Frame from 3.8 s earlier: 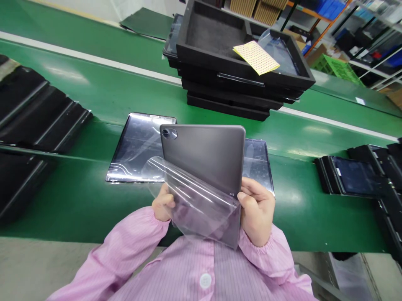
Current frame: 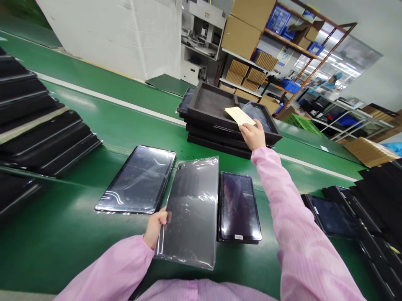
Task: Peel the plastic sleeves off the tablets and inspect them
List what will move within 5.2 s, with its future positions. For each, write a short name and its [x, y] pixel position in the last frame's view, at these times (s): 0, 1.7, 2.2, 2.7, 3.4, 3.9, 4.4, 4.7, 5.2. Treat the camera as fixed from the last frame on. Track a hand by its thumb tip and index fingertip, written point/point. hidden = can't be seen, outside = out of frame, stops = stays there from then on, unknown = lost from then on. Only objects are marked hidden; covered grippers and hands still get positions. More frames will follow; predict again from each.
gray tablet in clear plastic sleeve: [192, 212] hidden [195, 216] [199, 215] [200, 212] stops
right hand: [241, 128]/[236, 130] [238, 136]/[236, 139] [220, 209]/[216, 210] [226, 209]/[222, 211] [229, 209]/[226, 211] [232, 213]/[229, 218] stops

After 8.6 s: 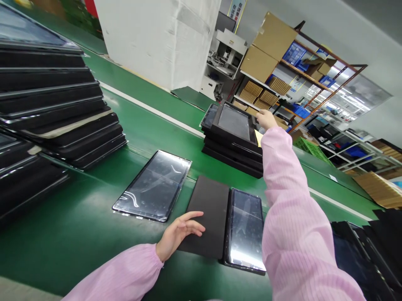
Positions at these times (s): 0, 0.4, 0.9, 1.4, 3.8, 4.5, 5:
dark gray foam pad: [207, 216] [207, 216] [207, 216] [207, 216] [225, 217] [265, 161] [249, 138]
small black tablet with white label: [246, 229] [246, 229] [246, 229] [247, 226] [364, 263] [352, 256] [352, 256]
left hand: [188, 222]/[202, 215] [192, 230]/[205, 223] [191, 229]/[204, 221] [194, 220]/[194, 202] [211, 218]/[205, 204] [206, 208]/[208, 196] [206, 208]/[209, 197]
right hand: [252, 110]/[253, 109] [258, 154]/[259, 142] [268, 148]/[272, 137] [262, 233]/[262, 232] [346, 264]/[336, 256] [289, 182]/[289, 172] unknown

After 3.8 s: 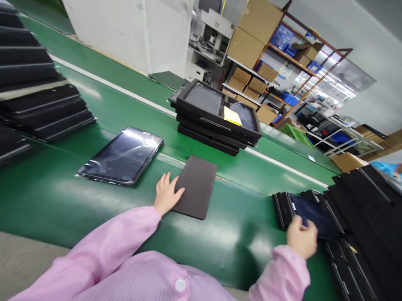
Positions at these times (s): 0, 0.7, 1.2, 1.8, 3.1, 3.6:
dark gray foam pad: [195, 186] [220, 128] [210, 110] [200, 92] [202, 97] [202, 97]
black tablet in plastic sleeve: [122, 156] [122, 156] [122, 156] [122, 156] [180, 188] [190, 196]
left hand: [180, 187]/[177, 178] [175, 178]/[180, 170] [175, 179]/[180, 170] [176, 179]/[181, 171] [166, 195]/[158, 191] [156, 190]/[155, 186]
right hand: [294, 215]/[290, 212] [239, 143]/[244, 138] unknown

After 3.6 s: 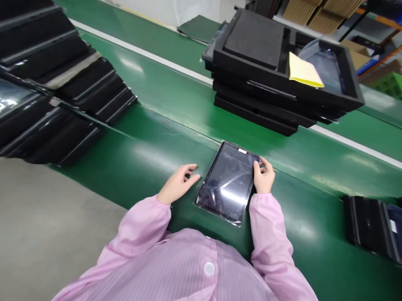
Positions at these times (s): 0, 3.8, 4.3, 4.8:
black tablet in plastic sleeve: [229, 182] [229, 182] [229, 182] [238, 212]
black tablet with glossy screen: [11, 97] [199, 165] [208, 171] [201, 180]
clear plastic film with white label: [11, 96] [199, 163] [208, 168] [202, 177]
left hand: [195, 175]/[194, 168] [181, 171]/[175, 152] [189, 177]/[186, 155] [171, 184]/[173, 167]

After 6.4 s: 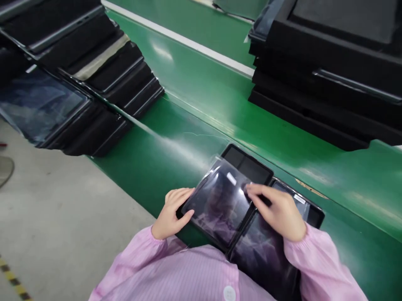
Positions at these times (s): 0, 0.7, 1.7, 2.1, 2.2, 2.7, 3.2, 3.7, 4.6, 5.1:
clear plastic film with white label: [217, 201] [234, 243] [228, 186] [226, 185] [226, 185] [222, 169] [227, 191] [227, 191] [245, 195] [239, 190]
left hand: [190, 208]/[195, 191] [194, 215]/[197, 195] [198, 189]/[196, 185] [201, 184]/[202, 175] [202, 184]/[203, 174] [203, 185]/[206, 171] [197, 196]/[190, 195] [188, 199]/[185, 203] [197, 202]/[193, 206] [192, 199]/[188, 202]
right hand: [251, 196]/[244, 198] [280, 249]/[284, 261] [263, 180]/[271, 183] [255, 172]/[251, 154] [254, 171]/[247, 150] [257, 152]/[256, 145] [232, 198]/[262, 173] [241, 214]/[251, 186] [248, 224]/[242, 217] [242, 218]/[235, 211]

